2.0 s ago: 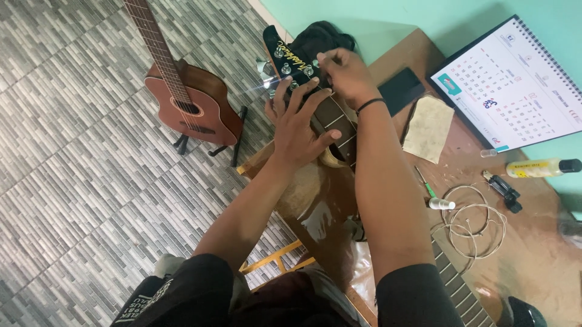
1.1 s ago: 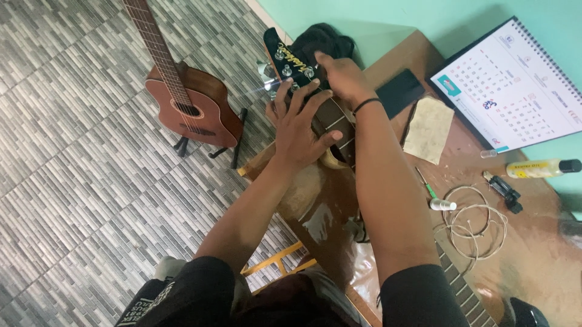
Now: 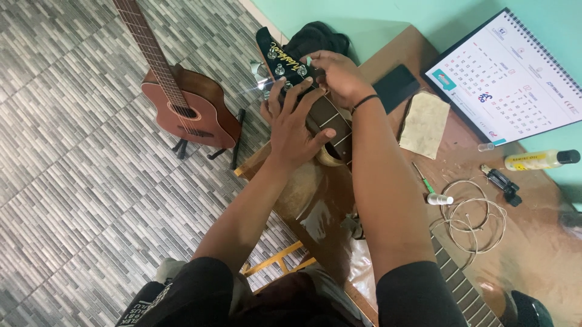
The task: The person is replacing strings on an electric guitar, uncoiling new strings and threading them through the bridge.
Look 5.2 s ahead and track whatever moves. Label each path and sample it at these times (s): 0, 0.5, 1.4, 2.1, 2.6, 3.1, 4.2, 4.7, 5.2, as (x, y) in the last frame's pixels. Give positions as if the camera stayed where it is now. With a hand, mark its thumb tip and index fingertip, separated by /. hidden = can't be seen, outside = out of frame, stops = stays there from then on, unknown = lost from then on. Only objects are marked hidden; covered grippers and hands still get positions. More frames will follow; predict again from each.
right hand: (315, 58)/(302, 62) (317, 37)/(325, 78) (312, 42)/(328, 79) (327, 40)/(318, 74) (317, 53)/(302, 61) (322, 39)/(315, 67) (320, 39)/(322, 70) (318, 61)/(300, 64) (320, 41)/(322, 73)

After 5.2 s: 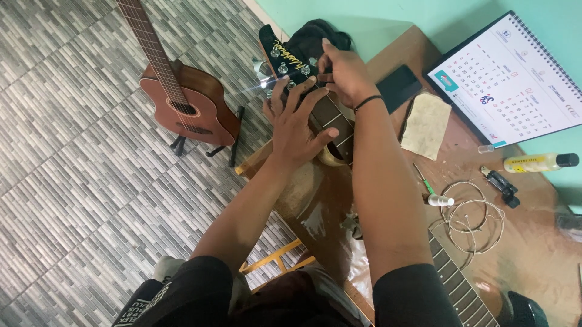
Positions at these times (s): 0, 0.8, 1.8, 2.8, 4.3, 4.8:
left hand: (337, 131)/(327, 91) (336, 132)/(327, 91) (336, 132)/(326, 90) (338, 131)/(327, 89) (347, 138)/(332, 98) (344, 137)/(328, 90)
right hand: (325, 38)/(326, 71) (315, 56)/(307, 64) (312, 57)/(307, 63) (316, 57)/(309, 52) (320, 50)/(324, 78) (306, 49)/(333, 58)

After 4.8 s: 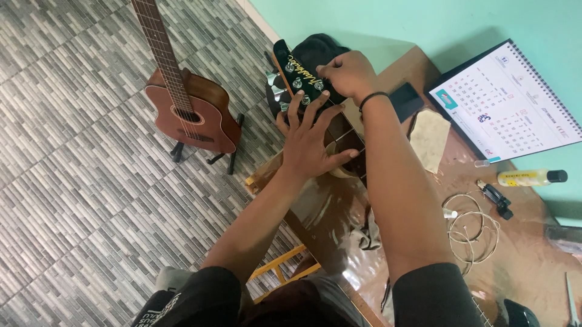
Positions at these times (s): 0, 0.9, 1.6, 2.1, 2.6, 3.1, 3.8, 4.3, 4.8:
left hand: (357, 153)/(342, 108) (359, 153)/(343, 109) (361, 153)/(343, 108) (356, 150)/(343, 108) (356, 148)/(341, 108) (356, 147)/(341, 108) (357, 149)/(342, 110) (357, 152)/(340, 104) (299, 126)/(303, 115)
right hand: (317, 66)/(345, 77) (317, 68)/(329, 90) (327, 74)/(324, 78) (317, 63)/(315, 79) (323, 65)/(332, 87) (325, 71)/(320, 78) (329, 72)/(317, 78) (349, 110)/(350, 105) (332, 132)/(351, 113)

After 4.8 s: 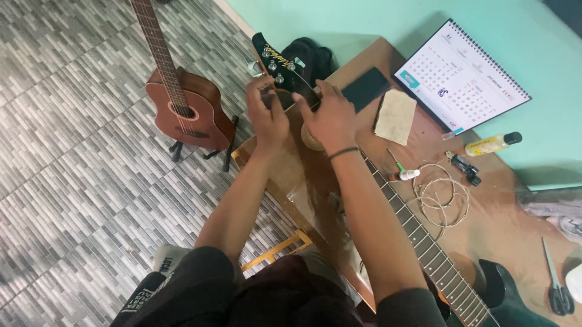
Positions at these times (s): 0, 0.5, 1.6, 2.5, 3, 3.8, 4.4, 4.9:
left hand: (271, 91)/(274, 81) (292, 108)/(297, 87) outside/(511, 302) outside outside outside (469, 281)/(470, 264) (354, 168)/(350, 145)
right hand: (301, 98)/(317, 82) (297, 100)/(311, 82) outside outside outside outside outside (398, 251)/(410, 245)

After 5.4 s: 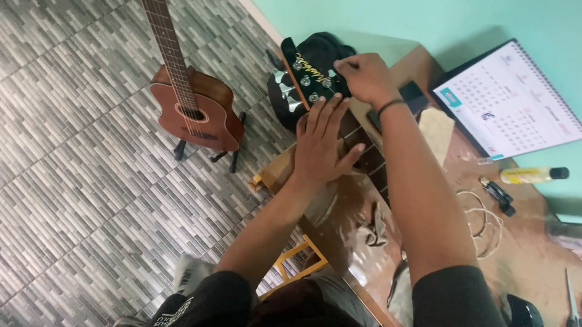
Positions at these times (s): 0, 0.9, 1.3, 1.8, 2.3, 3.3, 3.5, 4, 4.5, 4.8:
chrome tuning key: (334, 73) (303, 34) (299, 27) hidden hidden (305, 13) (303, 15) (307, 14) hidden hidden
left hand: (363, 144)/(348, 102) (342, 93)/(318, 57) (342, 84)/(316, 48) unknown
right hand: (337, 60)/(336, 75) (295, 20)/(310, 30) (297, 19)/(292, 27) (295, 109)/(296, 113) (296, 103)/(295, 102) (303, 4)/outside (311, 13)/(312, 15) (310, 9)/(308, 9) (328, 17)/(326, 25) (388, 24)/(388, 22)

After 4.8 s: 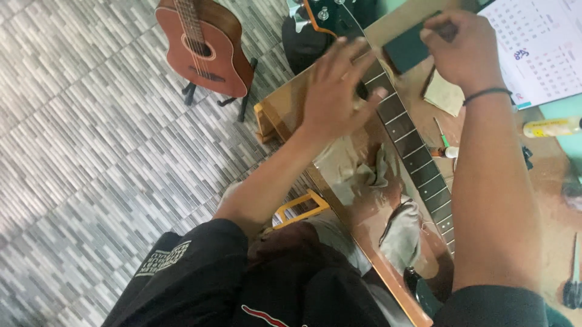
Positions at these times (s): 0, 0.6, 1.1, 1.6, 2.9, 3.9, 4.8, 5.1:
coiled silver guitar string: (492, 191) (492, 191) (492, 191) (498, 173) (565, 289) outside outside outside
left hand: (382, 88)/(376, 47) (401, 105)/(403, 69) (503, 159)/(500, 154) (516, 193)/(522, 197) outside outside outside outside
right hand: (426, 28)/(427, 27) (406, 57)/(415, 40) (575, 247)/(581, 236) (509, 318)/(534, 302) outside outside outside outside

